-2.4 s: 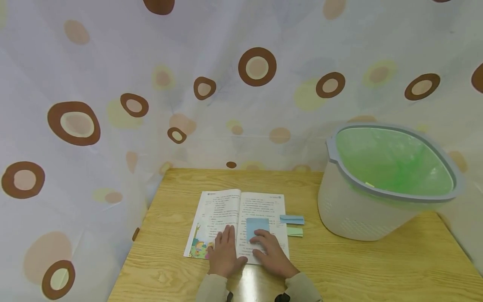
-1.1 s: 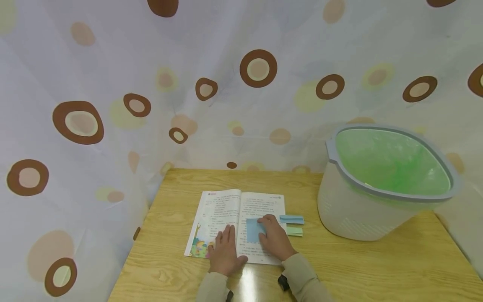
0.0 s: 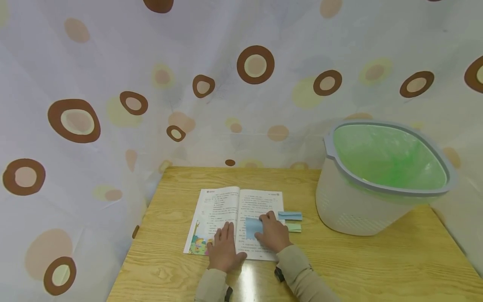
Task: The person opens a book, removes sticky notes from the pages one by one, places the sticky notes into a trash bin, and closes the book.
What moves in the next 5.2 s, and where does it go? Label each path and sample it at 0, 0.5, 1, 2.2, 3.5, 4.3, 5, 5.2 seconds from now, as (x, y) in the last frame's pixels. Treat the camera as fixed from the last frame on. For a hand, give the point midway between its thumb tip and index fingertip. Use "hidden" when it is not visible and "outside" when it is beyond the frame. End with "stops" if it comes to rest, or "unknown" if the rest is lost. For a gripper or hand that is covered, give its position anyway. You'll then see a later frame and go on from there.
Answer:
blue square sticky note: (256, 228) (256, 226) (258, 224) (399, 147) hidden hidden hidden hidden
right hand: (262, 223) (265, 223) (267, 222) (405, 146) (397, 156) (303, 206) (289, 212) (288, 213)

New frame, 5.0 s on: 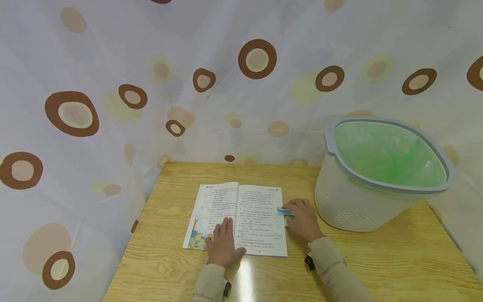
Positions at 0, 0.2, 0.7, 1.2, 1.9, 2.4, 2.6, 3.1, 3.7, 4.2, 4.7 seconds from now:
narrow blue sticky tab: (288, 211) (288, 211) (283, 212) (282, 210) (282, 211) (283, 211) (284, 210) (281, 194) (312, 171) (398, 154) (392, 159)
right hand: (288, 209) (287, 210) (285, 211) (286, 210) (286, 211) (285, 210) (287, 207) (286, 193) (319, 170) (410, 152) (400, 156)

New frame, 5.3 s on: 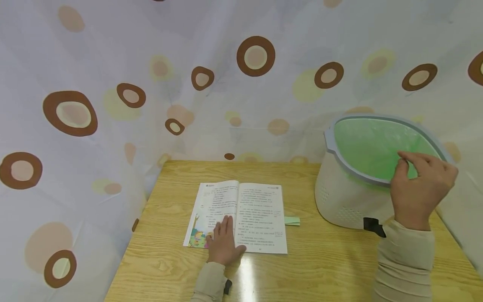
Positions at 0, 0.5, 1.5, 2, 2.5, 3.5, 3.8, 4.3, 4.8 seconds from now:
left hand: (244, 228) (244, 228) (244, 228) (244, 228) (244, 228) (244, 228) (244, 228) (227, 222) (250, 219)
right hand: (404, 154) (382, 181) (289, 220) (289, 216) (288, 217) (269, 215) (253, 219) (250, 218) unknown

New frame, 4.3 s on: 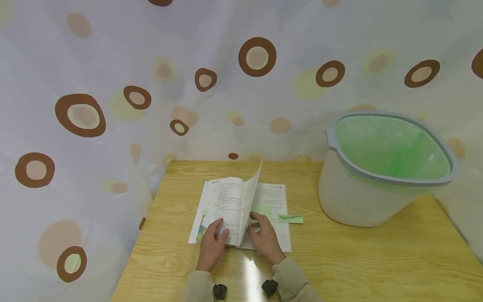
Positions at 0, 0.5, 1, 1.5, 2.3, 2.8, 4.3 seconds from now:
left hand: (231, 220) (254, 217) (246, 223) stops

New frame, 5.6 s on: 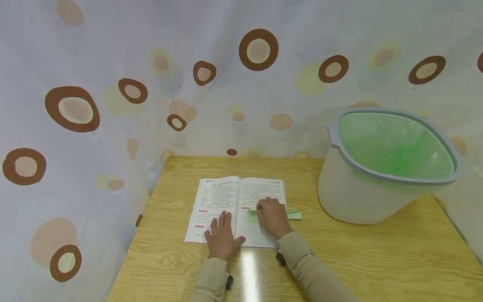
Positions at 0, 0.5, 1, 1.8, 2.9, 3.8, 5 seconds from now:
green square sticky note: (256, 215) (256, 217) (258, 216) (275, 178) (397, 161) hidden hidden
right hand: (262, 207) (264, 209) (267, 204) (291, 177) (407, 153) (402, 159) (287, 223)

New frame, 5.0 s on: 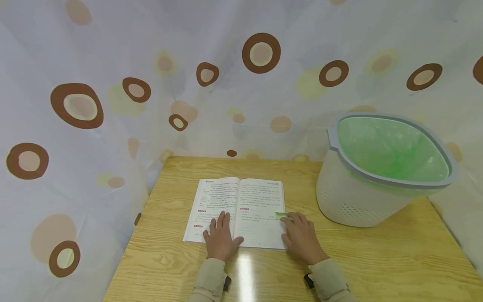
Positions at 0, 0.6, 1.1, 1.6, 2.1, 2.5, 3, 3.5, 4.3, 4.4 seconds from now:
narrow green sticky tab: (285, 216) (283, 215) (282, 215) (282, 215) (281, 214) (284, 214) (281, 216) (282, 216) (288, 207) (288, 203)
right hand: (286, 224) (288, 223) (289, 222) (290, 218) (288, 218) (288, 216) (289, 213) (290, 213) (296, 203) (297, 200)

